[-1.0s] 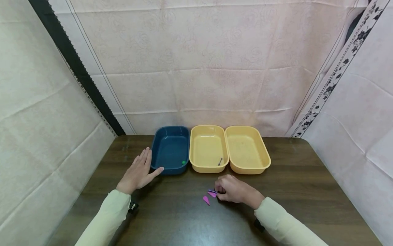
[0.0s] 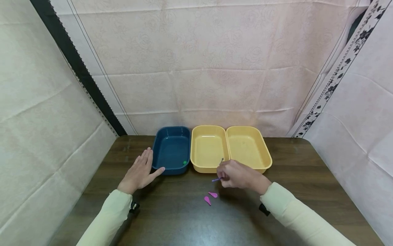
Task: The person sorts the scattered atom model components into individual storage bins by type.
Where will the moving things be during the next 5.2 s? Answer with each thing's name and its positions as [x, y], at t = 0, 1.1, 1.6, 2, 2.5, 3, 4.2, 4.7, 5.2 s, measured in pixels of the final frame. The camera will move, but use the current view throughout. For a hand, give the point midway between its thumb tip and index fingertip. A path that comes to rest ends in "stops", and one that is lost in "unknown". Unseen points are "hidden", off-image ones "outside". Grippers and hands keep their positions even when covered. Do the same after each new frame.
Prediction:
purple bond stick: [217, 179] [216, 153] [219, 157] stops
pink teardrop-shaped orbital piece: [214, 195] [214, 195] [214, 195] [214, 195] [214, 195] [213, 195] [224, 182] [236, 166] [243, 154]
right hand: [221, 180] [219, 157] [217, 162] [218, 176] [214, 191] [212, 197] [225, 185] [237, 169] [243, 158]

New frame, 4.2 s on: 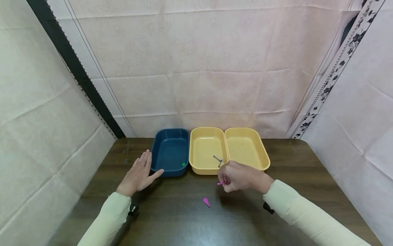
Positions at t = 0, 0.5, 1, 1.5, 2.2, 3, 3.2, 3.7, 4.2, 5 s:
pink teardrop-shaped orbital piece: [222, 183] [235, 167] [241, 155] [241, 155] [234, 159] stops
pink teardrop-shaped orbital piece: [206, 202] [206, 202] [206, 202] [206, 202] [206, 202] [206, 202] [206, 202] [206, 202] [208, 201] [217, 194]
right hand: [224, 186] [235, 170] [241, 159] [241, 153] [232, 157] [218, 181] [214, 187] [208, 199] [207, 203] [217, 197]

